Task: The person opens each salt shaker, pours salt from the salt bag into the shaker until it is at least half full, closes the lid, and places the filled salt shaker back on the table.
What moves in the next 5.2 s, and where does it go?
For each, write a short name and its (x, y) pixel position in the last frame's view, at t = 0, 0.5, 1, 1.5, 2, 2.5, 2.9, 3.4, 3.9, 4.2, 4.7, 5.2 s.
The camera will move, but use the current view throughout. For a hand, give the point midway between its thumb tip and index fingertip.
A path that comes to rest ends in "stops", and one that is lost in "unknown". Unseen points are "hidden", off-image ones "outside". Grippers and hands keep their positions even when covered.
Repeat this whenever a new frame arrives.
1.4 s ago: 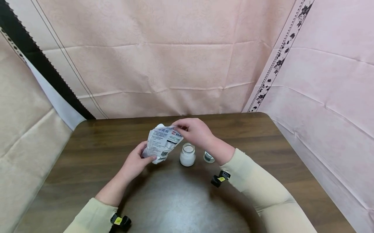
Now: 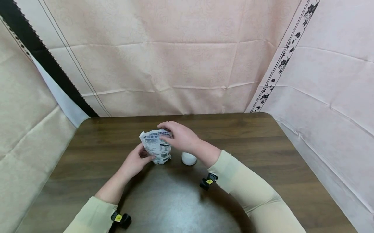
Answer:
round salt shaker lid: (211, 157) (211, 157) (211, 157) (211, 157) (212, 155) (211, 156) (211, 156) (210, 156) (209, 155) (209, 155) (206, 147) (201, 142)
left hand: (153, 149) (139, 147) (151, 150) (175, 159) (184, 158) (186, 152) (189, 149) stops
right hand: (158, 133) (166, 133) (190, 134) (203, 146) (206, 152) (205, 153) (205, 153) (205, 153) (205, 153) (205, 151) (202, 143) (197, 138)

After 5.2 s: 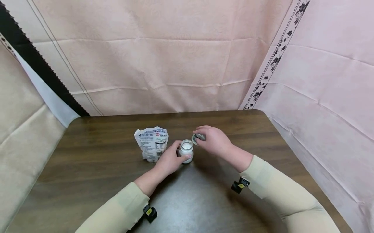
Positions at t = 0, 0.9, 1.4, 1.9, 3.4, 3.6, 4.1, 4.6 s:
round salt shaker lid: (198, 139) (190, 141) (187, 142) stops
right hand: (193, 136) (184, 140) (181, 142) stops

